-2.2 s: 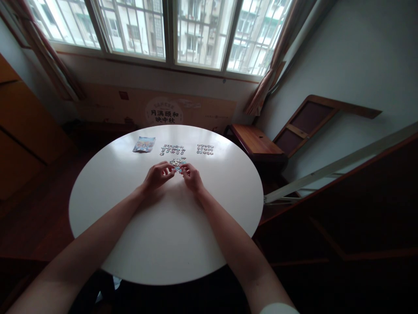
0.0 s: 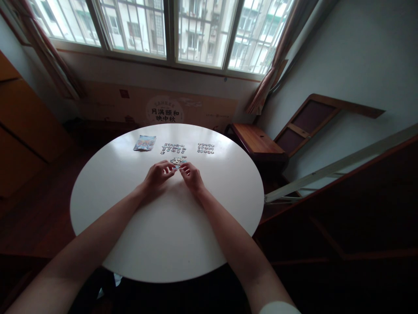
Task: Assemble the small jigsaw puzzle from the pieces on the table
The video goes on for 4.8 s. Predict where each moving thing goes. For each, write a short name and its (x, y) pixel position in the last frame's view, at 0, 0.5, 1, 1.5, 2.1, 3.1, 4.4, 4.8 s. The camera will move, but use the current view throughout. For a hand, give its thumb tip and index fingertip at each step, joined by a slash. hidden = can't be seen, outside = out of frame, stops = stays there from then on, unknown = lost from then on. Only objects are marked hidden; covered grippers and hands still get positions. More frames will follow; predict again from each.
small blue jigsaw piece: (178, 167) (178, 168) (176, 170) (178, 170) (203, 168) (199, 160) (198, 156) (198, 155)
right hand: (180, 170)/(179, 168) (180, 170)/(178, 170) (175, 177)/(175, 174) (180, 173)/(177, 172) (206, 163)/(205, 160) (200, 163)/(197, 162) (197, 160)/(197, 157) (197, 160)/(197, 156)

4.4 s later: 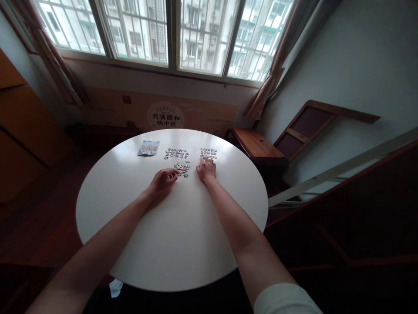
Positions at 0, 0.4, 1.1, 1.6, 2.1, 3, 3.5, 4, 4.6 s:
right hand: (199, 165)/(200, 161) (199, 165)/(199, 161) (189, 173)/(188, 169) (186, 179)/(184, 174) (186, 178)/(184, 175) (183, 173)/(185, 171) (183, 172)/(185, 171) (184, 172)/(184, 171) (183, 175)/(182, 174)

